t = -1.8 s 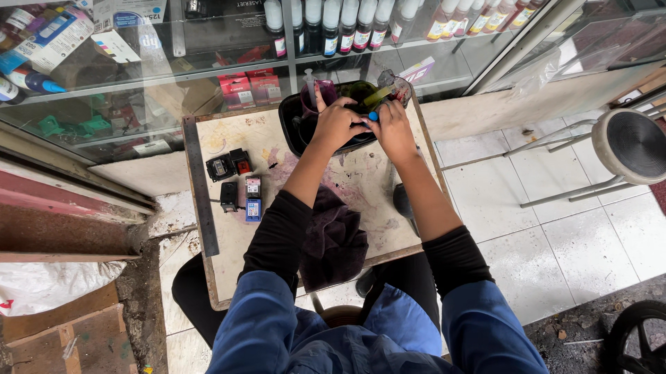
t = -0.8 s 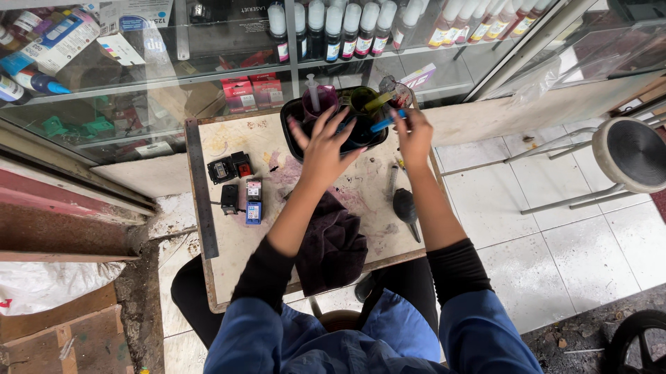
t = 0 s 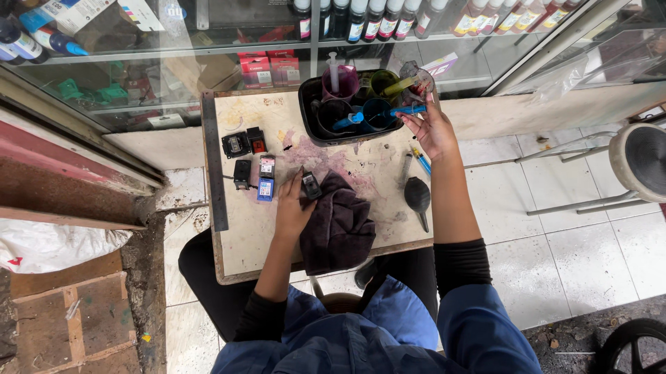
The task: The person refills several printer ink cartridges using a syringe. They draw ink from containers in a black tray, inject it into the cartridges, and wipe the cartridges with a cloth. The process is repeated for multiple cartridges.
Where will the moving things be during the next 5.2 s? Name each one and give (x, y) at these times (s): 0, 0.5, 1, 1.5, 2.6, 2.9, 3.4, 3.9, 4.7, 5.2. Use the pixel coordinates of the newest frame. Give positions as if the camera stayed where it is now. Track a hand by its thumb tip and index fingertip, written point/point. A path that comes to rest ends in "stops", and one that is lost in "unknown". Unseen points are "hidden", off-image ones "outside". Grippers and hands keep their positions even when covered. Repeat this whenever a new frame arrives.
blue ink syringe: (408, 110) (403, 118) (417, 139) (423, 141) (394, 213) (407, 215) (372, 210) (349, 235) (413, 229) (392, 215)
black ink cartridge: (311, 186) (310, 194) (313, 208) (315, 209) (321, 243) (319, 244) (320, 244) (316, 244) (311, 244) (304, 216)
left hand: (315, 202)/(302, 170) (324, 210)/(299, 183) (319, 222)/(302, 195) (325, 225)/(304, 198) (330, 255)/(316, 228) (327, 258)/(313, 231) (327, 260)/(313, 233) (325, 259)/(310, 233) (318, 258)/(302, 230) (310, 231)/(293, 207)
right hand: (429, 93)/(413, 100) (422, 110)/(407, 109) (446, 143)/(425, 134) (456, 147)/(435, 139) (420, 205)/(399, 210) (446, 215)/(422, 213) (398, 200)/(379, 207) (348, 271)/(348, 260) (440, 239)/(415, 234) (428, 211)/(403, 212)

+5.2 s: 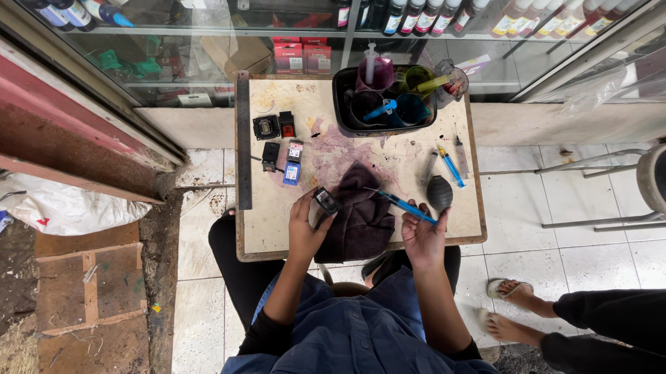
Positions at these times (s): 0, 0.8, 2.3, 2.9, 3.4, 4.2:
blue ink syringe: (412, 210) (400, 236) (380, 251) (388, 248) (371, 224) (362, 223)
black ink cartridge: (326, 202) (332, 216) (336, 222) (344, 225) (341, 223) (336, 223)
left hand: (330, 218)/(316, 192) (335, 230)/(324, 202) (336, 236)/(328, 207) (345, 239)/(337, 209) (347, 237)/(333, 211) (344, 235)/(329, 209)
right hand: (449, 209)/(424, 208) (447, 241)/(415, 241) (413, 277)/(386, 255) (431, 264)/(392, 257) (390, 214)/(371, 222) (377, 210)/(367, 221)

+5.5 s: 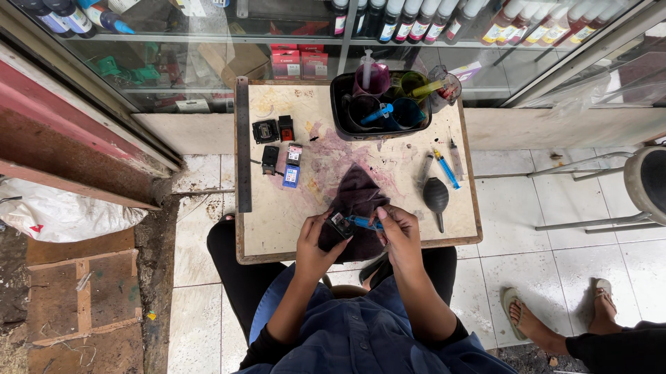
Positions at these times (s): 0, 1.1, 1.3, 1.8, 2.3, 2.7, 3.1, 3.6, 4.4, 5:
blue ink syringe: (365, 222) (366, 223) (366, 223) (374, 220) (398, 200) (398, 197) (405, 195) (406, 199) (379, 236) (472, 154)
right hand: (379, 209)/(371, 222) (379, 208)/(374, 222) (379, 208)/(373, 221) (385, 212)/(376, 217) (424, 194)/(409, 200) (415, 185)/(407, 194) (417, 186)/(415, 190) (414, 188)/(416, 194) (389, 247)/(380, 239) (482, 154)/(483, 154)

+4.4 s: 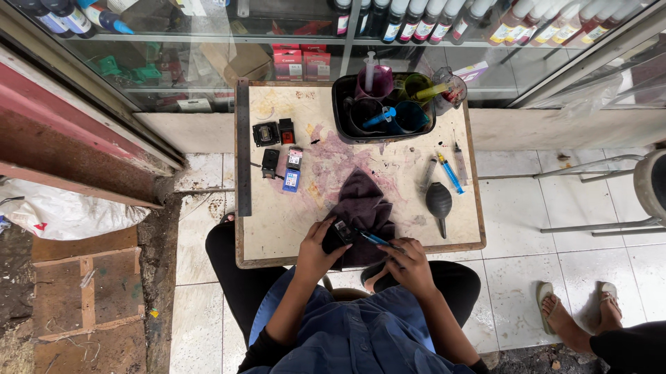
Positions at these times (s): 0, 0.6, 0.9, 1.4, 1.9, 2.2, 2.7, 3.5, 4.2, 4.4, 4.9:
blue ink syringe: (380, 242) (476, 162) (450, 109) (424, 103) (420, 112) (421, 110) (422, 109) (426, 102) (430, 103) stops
left hand: (348, 247)/(336, 217) (346, 239)/(334, 211) (343, 239)/(331, 211) (343, 241)/(329, 213) (340, 242)/(323, 217) (337, 244)/(320, 213) (339, 196)/(342, 190) (431, 116)/(426, 93) (439, 107)/(420, 105) (438, 106)/(419, 103) (442, 103)/(421, 97)
right hand: (389, 253)/(380, 246) (487, 162)/(488, 161) (455, 102)/(456, 102) (422, 97)/(430, 90) (417, 107)/(423, 99) (419, 102)/(421, 95) (422, 101)/(425, 97) (417, 106)/(425, 96) (423, 102)/(432, 98) stops

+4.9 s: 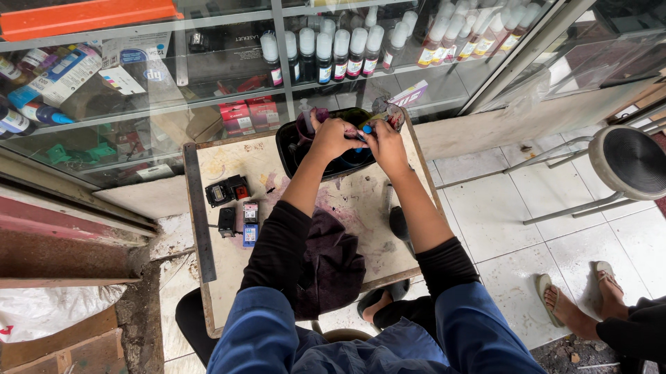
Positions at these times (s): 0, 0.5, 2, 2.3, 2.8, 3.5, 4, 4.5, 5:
blue ink syringe: (364, 134) (364, 132) (366, 141) (369, 147) (372, 158) (375, 161) (387, 174) (386, 185) (400, 246)
black ink cartridge: (306, 275) (306, 275) (306, 275) (298, 279) (291, 276) (275, 275) (293, 286) (309, 282) (277, 271)
left hand: (369, 138)/(345, 139) (369, 139)/(347, 142) (308, 294)/(293, 260) (305, 292)/(296, 266) (299, 289)/(277, 259) (288, 296)/(250, 264) (308, 295)/(288, 268) (323, 293)/(303, 263) (296, 277)/(227, 254)
right hand: (362, 133)/(370, 127) (362, 131)/(369, 126) (362, 134)/(376, 131) (366, 137)/(374, 128) (364, 159)/(369, 150) (393, 157)/(385, 159) (415, 174)/(394, 179) (412, 194)/(392, 190) (449, 261)/(414, 239)

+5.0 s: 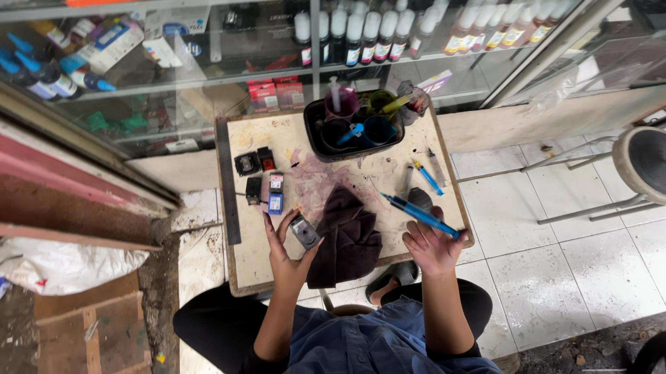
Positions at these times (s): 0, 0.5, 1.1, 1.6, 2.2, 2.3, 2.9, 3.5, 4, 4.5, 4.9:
blue ink syringe: (423, 216) (393, 261) (387, 254) (381, 252) stops
black ink cartridge: (305, 233) (317, 242) (321, 244) stops
left hand: (322, 240)/(261, 211) (328, 247)/(270, 227) (331, 248)/(284, 227) (331, 247)/(296, 227) (330, 247)/(296, 226) (329, 246)/(295, 225) (328, 246)/(295, 224) (329, 247)/(296, 224) stops
right hand: (470, 232)/(437, 210) (446, 263)/(412, 257) (436, 255)/(402, 247) (431, 252)/(396, 244) (427, 249)/(398, 248) (426, 249)/(397, 249) stops

